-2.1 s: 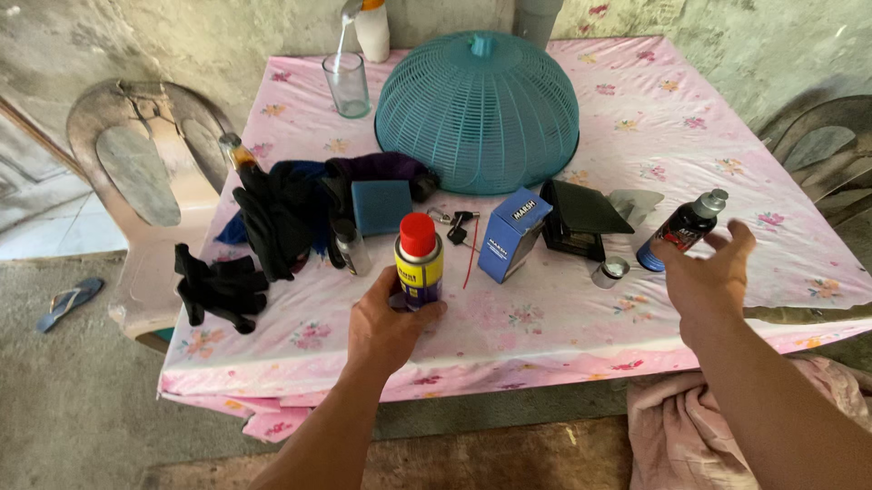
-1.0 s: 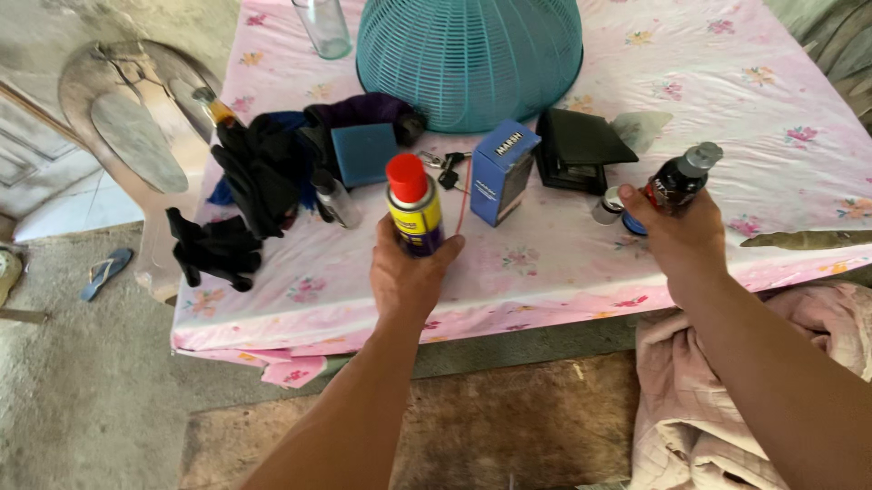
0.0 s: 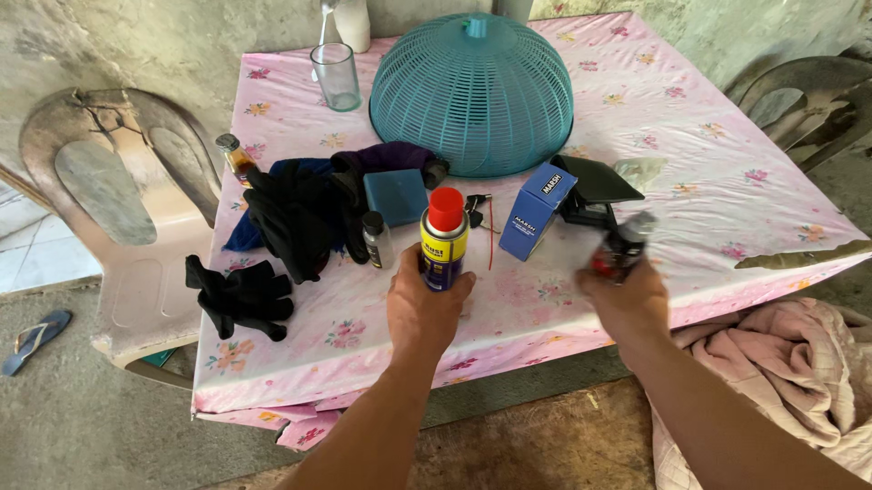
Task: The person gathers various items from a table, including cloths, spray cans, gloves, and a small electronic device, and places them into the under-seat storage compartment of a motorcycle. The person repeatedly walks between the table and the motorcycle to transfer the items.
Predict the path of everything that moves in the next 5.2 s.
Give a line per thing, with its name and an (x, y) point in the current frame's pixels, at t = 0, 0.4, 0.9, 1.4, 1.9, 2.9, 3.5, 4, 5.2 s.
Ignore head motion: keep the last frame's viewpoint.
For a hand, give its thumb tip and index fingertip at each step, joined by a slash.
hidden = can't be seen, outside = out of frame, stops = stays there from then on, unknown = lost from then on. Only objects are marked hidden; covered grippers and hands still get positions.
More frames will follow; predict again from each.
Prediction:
black and blue spray bottle: (619, 252) (516, 264) (512, 267) (512, 267) (512, 267) (512, 267) (512, 267) (512, 267) hidden
long black cloth: (297, 220) (297, 220) (289, 214) (359, 288) (349, 273) (332, 279) (366, 377) outside hidden
red and black plaid cloth: hidden hidden hidden (263, 220) (277, 204) (184, 179) (323, 348) outside hidden
left hand: (471, 277)/(427, 248) (441, 297)/(425, 253) (293, 240)/(267, 237) (311, 250)/(283, 290) (326, 238)/(285, 239) (209, 215)/(213, 196) (318, 336)/(360, 329) outside unknown
right hand: (574, 281)/(602, 268) (485, 293)/(514, 275) (482, 322)/(534, 303) (430, 369)/(455, 366) (354, 396)/(362, 308) (355, 367)/(356, 309) (384, 339)/(389, 309) outside unknown

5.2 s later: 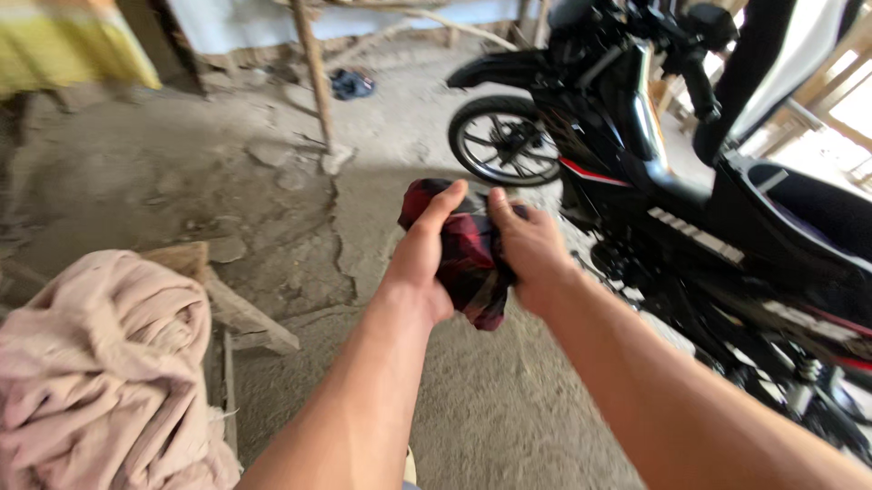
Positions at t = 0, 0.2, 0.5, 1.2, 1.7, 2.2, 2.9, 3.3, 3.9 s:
red and black plaid cloth: (463, 252) (493, 254) (550, 269) (688, 252) (814, 289) (855, 258) (850, 188) (863, 178) (851, 188)
left hand: (455, 182)/(483, 204) (494, 191)/(494, 217) (552, 194)/(590, 231) (648, 188)/(686, 215) (799, 204)/(784, 257) outside (841, 151)/(842, 188) (840, 158)/outside (854, 182)/(841, 205)
right hand: (496, 182)/(480, 210) (529, 171)/(529, 198) (559, 194)/(557, 236) (724, 192)/(696, 225) (852, 217)/(833, 247) outside/(867, 227) outside/(870, 175) outside/(858, 143) outside/(853, 199)

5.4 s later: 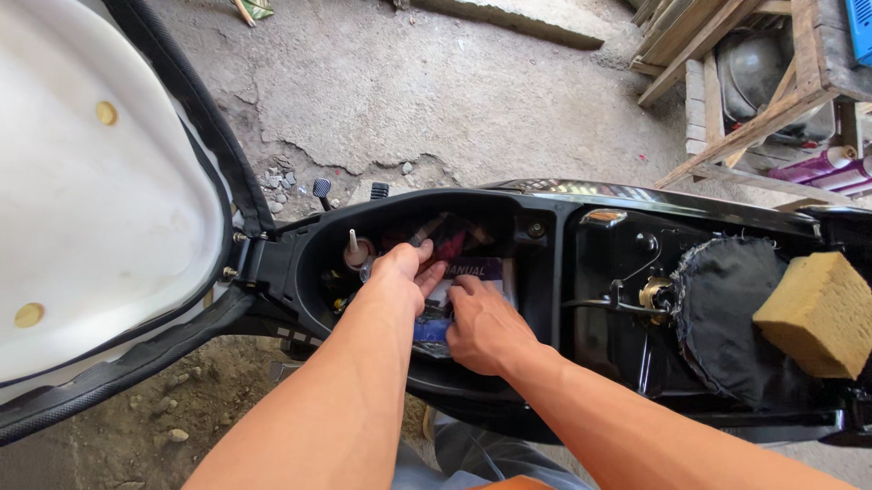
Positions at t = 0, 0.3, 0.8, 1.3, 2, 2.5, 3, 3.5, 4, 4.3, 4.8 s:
owner's manual in plastic sleeve: (456, 302) (456, 301) (444, 305) (449, 302) (442, 300) (434, 315) (436, 330) stops
left hand: (427, 243)/(426, 246) (430, 251)/(423, 265) (388, 303)/(381, 296) (398, 302)/(389, 284) (403, 323)/(406, 319) (401, 331)/(392, 312) (335, 407)/(308, 377) outside unknown
right hand: (456, 321)/(452, 289) (468, 320)/(480, 292) (479, 339)/(482, 323) (476, 353)/(479, 341) (481, 358)/(484, 358) (465, 313)/(469, 285) (463, 350)/(470, 301) outside unknown

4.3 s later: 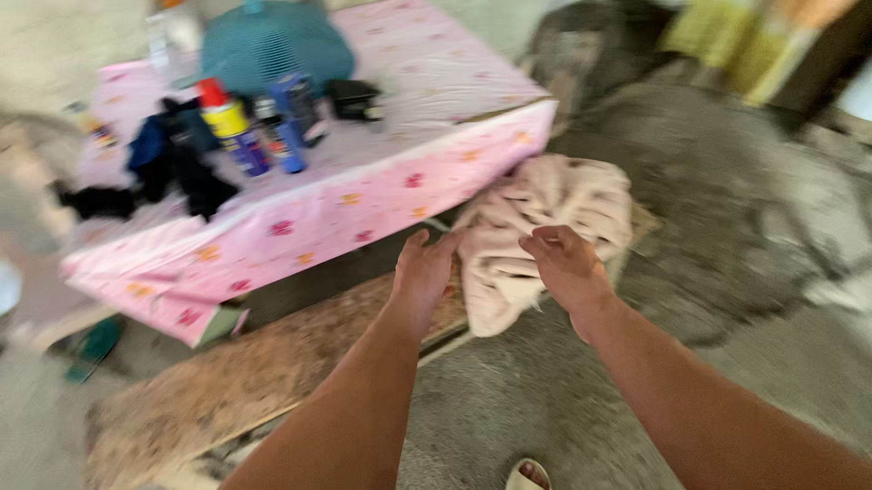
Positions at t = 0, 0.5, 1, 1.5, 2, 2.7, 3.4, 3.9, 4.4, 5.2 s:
yellow and purple spray can with red cap: (232, 129) (232, 129) (240, 120) (251, 124) (288, 118) (580, 286) outside hidden hidden hidden
black and blue spray bottle: (279, 136) (279, 136) (280, 130) (320, 127) (349, 124) (658, 324) hidden hidden hidden hidden
blue Marsh box: (298, 105) (298, 105) (298, 105) (293, 97) (320, 104) (654, 231) hidden hidden hidden hidden
left hand: (461, 232)/(425, 231) (308, 188)/(277, 193) (255, 128)/(208, 100) (260, 117)/(245, 107) (294, 113)/(292, 102) (581, 268)/(625, 275) unknown
right hand: (526, 239)/(534, 239) (340, 172)/(356, 170) (263, 129)/(278, 117) (281, 103)/(312, 83) (312, 93)/(331, 102) (700, 239)/(665, 251) unknown

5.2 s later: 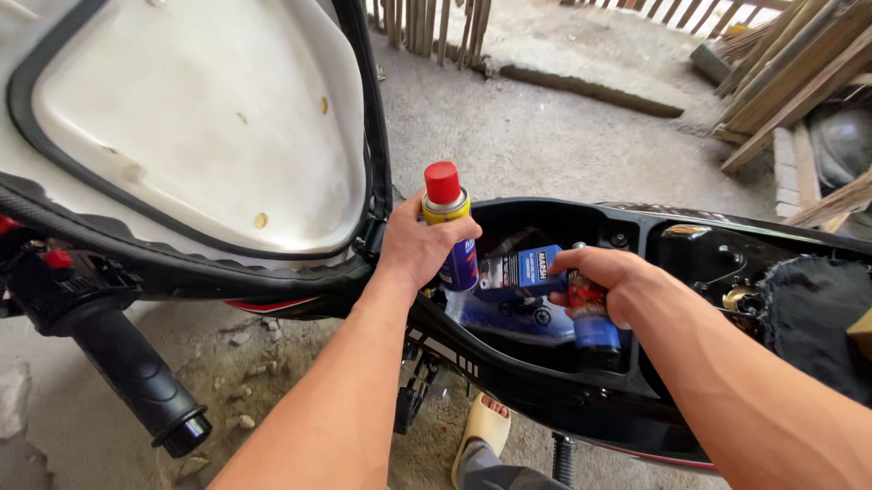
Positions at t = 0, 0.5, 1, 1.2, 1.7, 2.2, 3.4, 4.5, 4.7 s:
yellow and purple spray can with red cap: (450, 229) (430, 224) (461, 222) (452, 219) (460, 226) (571, 271) (518, 265) (528, 312) (511, 308)
black and blue spray bottle: (589, 306) (575, 311) (537, 318) (528, 313) (527, 312) (504, 312) (511, 316) (604, 305) (573, 317)
blue Marsh box: (522, 271) (512, 274) (505, 246) stops
left hand: (476, 231)/(462, 213) (456, 224)/(433, 206) (487, 230)/(462, 204) (477, 222)/(450, 203) (485, 212)/(446, 196) (557, 263)/(545, 253) (494, 292)/(475, 278) (491, 320)/(476, 273) (485, 312)/(467, 278)
right hand: (551, 270)/(560, 270) (544, 279)/(551, 285) (557, 288)/(541, 288) (545, 291)/(536, 292) (565, 295)/(565, 296) (574, 246)/(576, 253) (554, 333)/(561, 304) (642, 291)/(642, 291) (615, 299)/(613, 303)

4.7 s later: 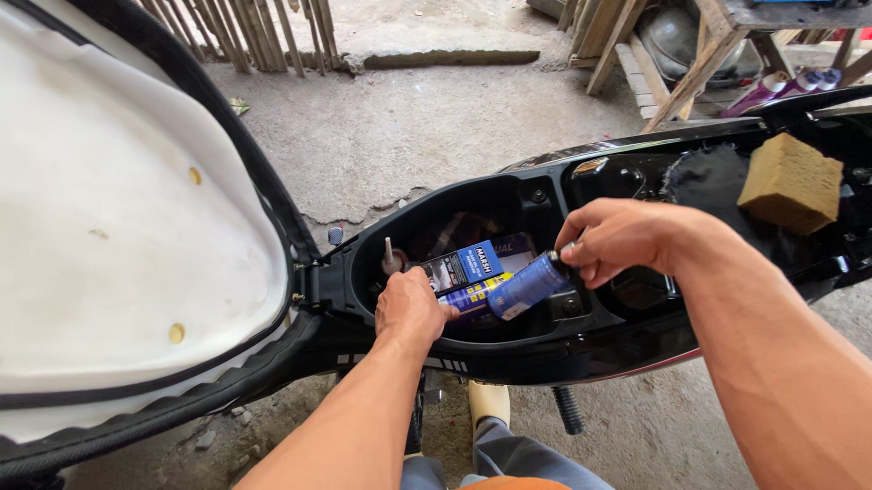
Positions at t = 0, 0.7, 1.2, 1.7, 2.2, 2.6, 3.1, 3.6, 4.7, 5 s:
black and blue spray bottle: (531, 284) (481, 318) (463, 256) (446, 239) (435, 226) stops
left hand: (452, 313)/(422, 288) (438, 316)/(440, 302) (451, 293)/(428, 260) (439, 274)/(430, 242) (458, 297)/(425, 239) (451, 304)/(424, 260) (417, 336)/(405, 315) outside/(413, 482) (458, 391)/(411, 368) outside
right hand: (560, 253)/(559, 257) (498, 334)/(496, 302) (479, 241)/(481, 237) (480, 236)/(473, 217) (476, 214)/(470, 191) (490, 226)/(493, 193) (500, 265)/(488, 252) (514, 302)/(516, 287) (508, 294)/(511, 278) outside

